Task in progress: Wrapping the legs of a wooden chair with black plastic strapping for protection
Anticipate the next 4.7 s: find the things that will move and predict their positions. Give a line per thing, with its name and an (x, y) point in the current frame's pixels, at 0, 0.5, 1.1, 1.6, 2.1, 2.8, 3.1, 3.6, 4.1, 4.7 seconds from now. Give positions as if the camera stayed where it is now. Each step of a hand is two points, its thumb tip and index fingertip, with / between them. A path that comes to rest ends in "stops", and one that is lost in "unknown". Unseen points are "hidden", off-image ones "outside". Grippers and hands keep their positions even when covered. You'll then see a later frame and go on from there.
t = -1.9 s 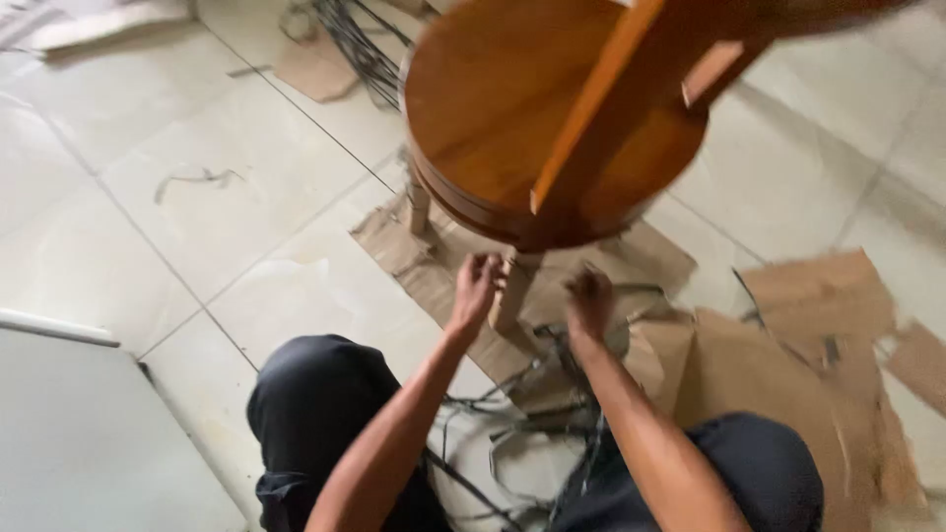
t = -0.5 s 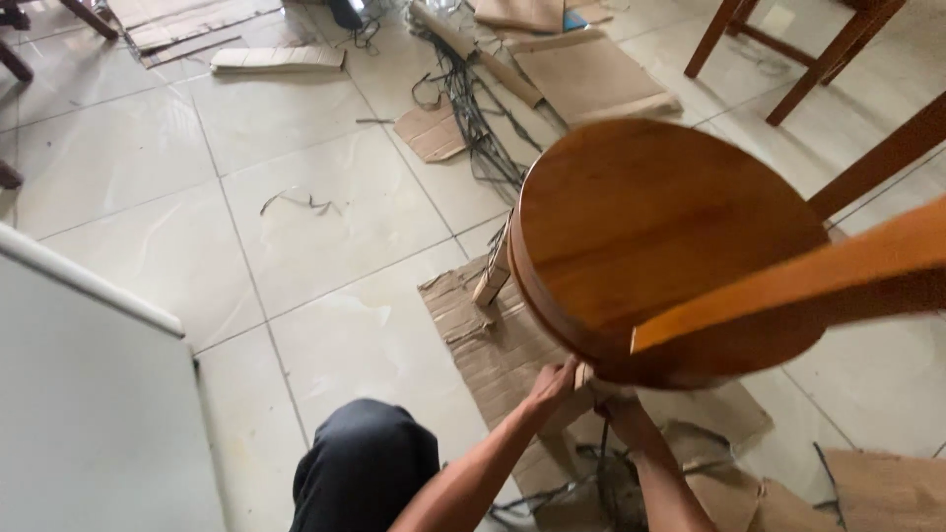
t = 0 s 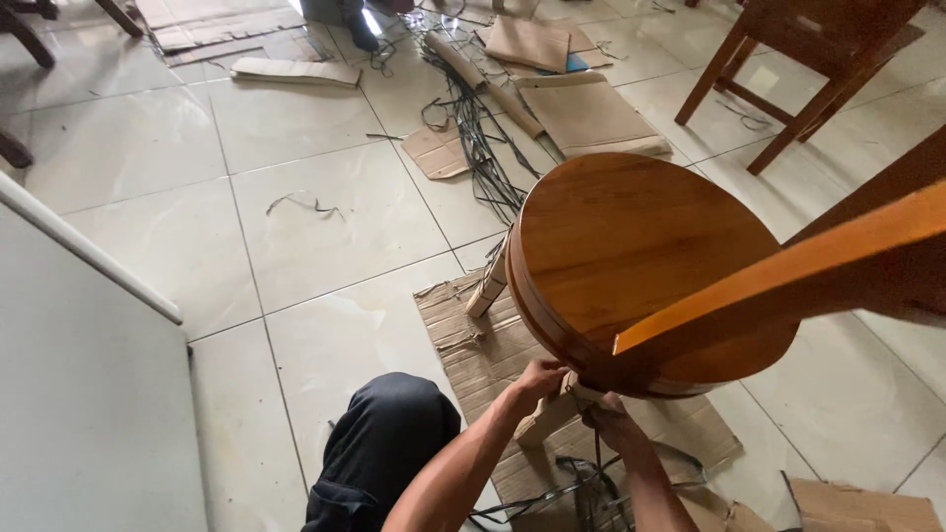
short black plastic strap: (594, 421) (566, 385) (561, 387) (556, 411) (567, 422) (566, 415) (563, 412) (569, 427) (562, 413) (566, 415)
left hand: (567, 369)/(573, 374) (537, 361)/(540, 366) (540, 368)/(531, 378) (554, 403)/(550, 413) (567, 434)/(563, 438) (565, 423)/(564, 424) (557, 417)/(556, 419) (559, 438)/(558, 439) (552, 414)/(547, 418) (570, 407)/(563, 415)
right hand: (590, 411)/(576, 394) (583, 406)/(583, 404) (584, 419)/(580, 417) (572, 419)/(567, 418) (581, 407)/(576, 410) (575, 410)/(572, 419) (571, 408)/(567, 418) (580, 410)/(582, 411) (571, 416)/(572, 416) (570, 423)/(562, 421)

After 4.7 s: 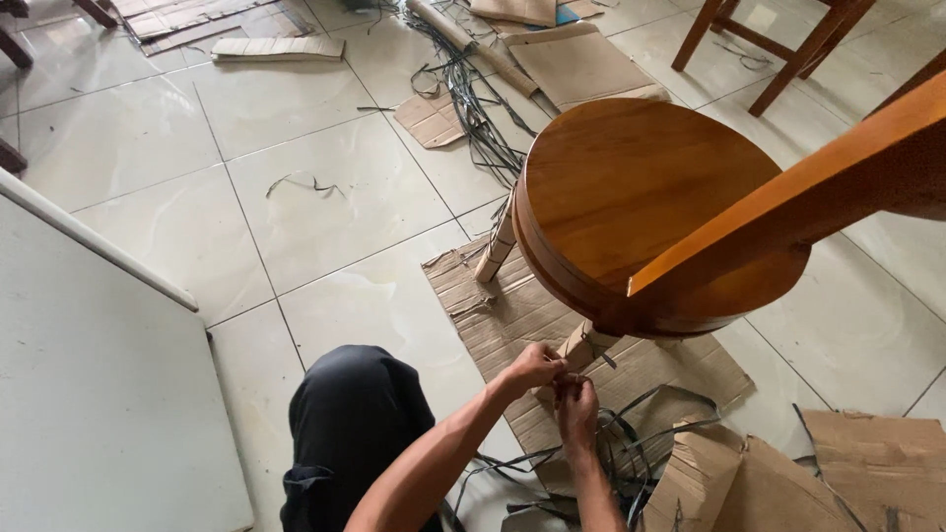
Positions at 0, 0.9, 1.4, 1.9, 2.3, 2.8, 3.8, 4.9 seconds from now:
short black plastic strap: (563, 372) (564, 370) (549, 377) (545, 376) (544, 377) (562, 377) (570, 368) (570, 361)
left hand: (567, 365)/(561, 373) (564, 359)/(564, 368) (556, 359)/(554, 366) (547, 361)/(544, 366) (550, 364)/(548, 373) (557, 371)/(551, 373) (567, 371)/(569, 377) (546, 351)/(549, 357)
right hand: (568, 380)/(560, 379) (570, 377)/(562, 373) (551, 380)/(542, 389) (544, 390)/(540, 393) (543, 384)/(535, 390) (571, 378)/(562, 386) (571, 368)/(573, 369) (603, 371)/(594, 376)

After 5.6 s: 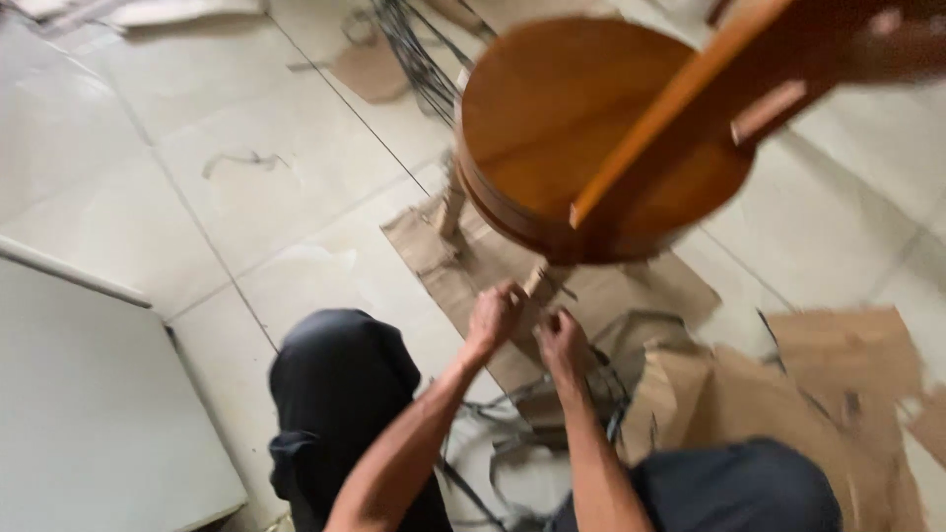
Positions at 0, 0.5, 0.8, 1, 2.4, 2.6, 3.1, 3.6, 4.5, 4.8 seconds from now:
left hand: (516, 301)/(520, 297) (518, 307)/(522, 304) (521, 305)/(521, 302) (523, 304)/(524, 303) (529, 313)/(525, 314) stops

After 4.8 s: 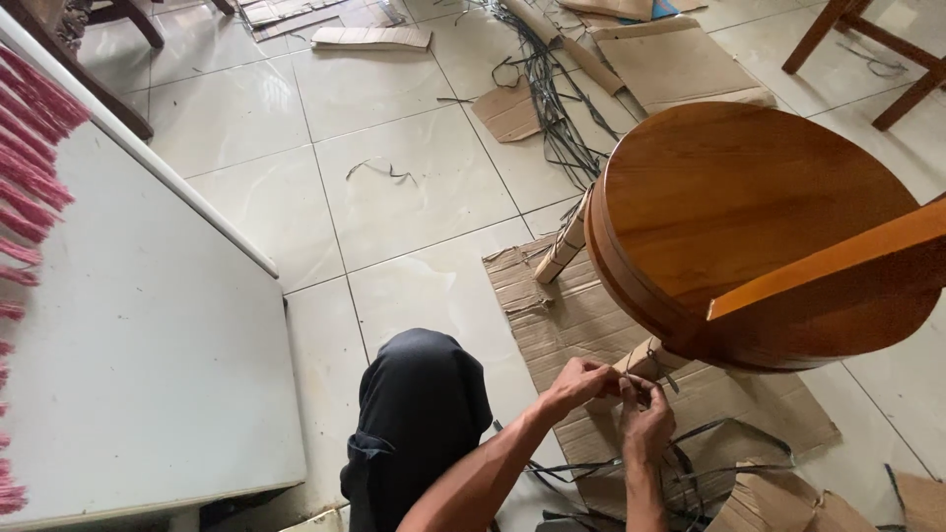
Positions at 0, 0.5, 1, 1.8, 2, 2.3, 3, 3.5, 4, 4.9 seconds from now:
long black plastic strap: hidden hidden hidden (583, 467) (583, 467) (590, 457) (573, 475) (586, 453) (582, 438) (584, 444)
left hand: (615, 372)/(618, 386) (620, 384)/(616, 380) (619, 380)/(613, 384) (590, 384)/(592, 366) (562, 424)/(559, 409) (565, 484)/(561, 464) (552, 487)/(543, 477) (551, 492)/(546, 486) (559, 472)/(557, 470) (561, 472)/(554, 470)
right hand: (624, 383)/(631, 382) (630, 381)/(633, 387) (626, 380)/(629, 389) (628, 442)/(629, 450) (593, 475)/(595, 474) (610, 459)/(617, 454) (614, 451)/(624, 460) (608, 458)/(615, 453) (573, 472)/(586, 457) (602, 448)/(599, 452)

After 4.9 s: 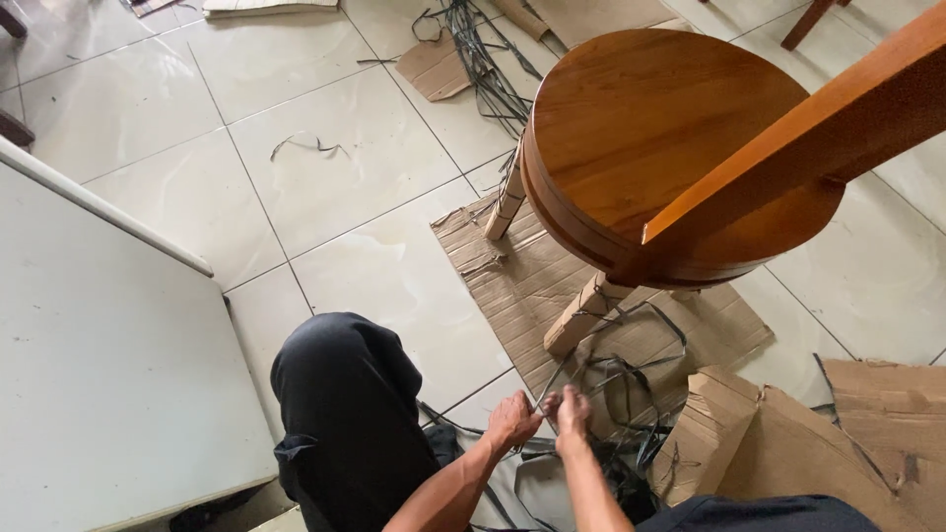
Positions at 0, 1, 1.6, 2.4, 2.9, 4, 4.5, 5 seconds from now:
long black plastic strap: (550, 384) (555, 386) (550, 410) (539, 409) (539, 409) (535, 376) (578, 345) (601, 346)
left hand: (531, 414)/(525, 413) (531, 403)/(528, 405) (540, 423)/(530, 415) (538, 436)/(529, 432) (538, 441)/(532, 438) (509, 383)/(514, 387) (483, 303)/(488, 305) (461, 278)/(467, 279)
right hand: (568, 386)/(566, 390) (591, 404)/(566, 415) (556, 402)/(537, 417) (536, 405)/(532, 416) (541, 405)/(531, 411) (600, 341)/(571, 353) (762, 378)/(728, 391) (824, 391)/(804, 379)

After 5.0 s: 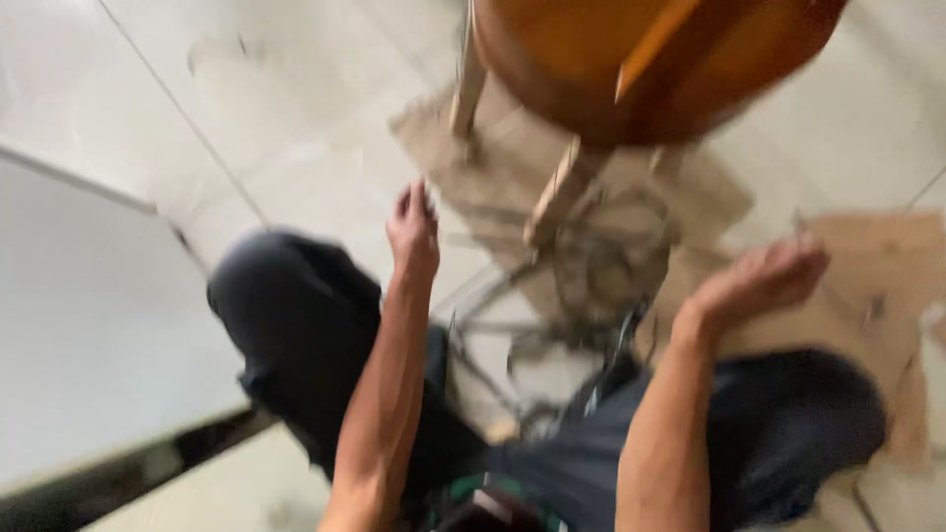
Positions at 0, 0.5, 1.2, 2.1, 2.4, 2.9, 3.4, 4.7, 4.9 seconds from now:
long black plastic strap: (569, 239) (507, 189) (529, 268) (524, 270) (524, 268) (528, 269) (543, 292) (550, 233) (557, 229)
left hand: (414, 186)/(423, 187) (458, 220)/(451, 220) (507, 265)/(503, 277) (508, 272)/(510, 282) (508, 274)/(511, 285) (511, 277)/(513, 283) (527, 277)/(520, 280) (534, 179)/(534, 183) (544, 169)/(549, 178)
right hand: (802, 254)/(782, 245) (571, 318)/(564, 318) (532, 292)/(535, 288) (578, 363)/(586, 359) (568, 364)/(586, 356) (576, 365)/(599, 353) (556, 323)/(554, 315) (577, 198)/(577, 192) (574, 204)/(584, 198)

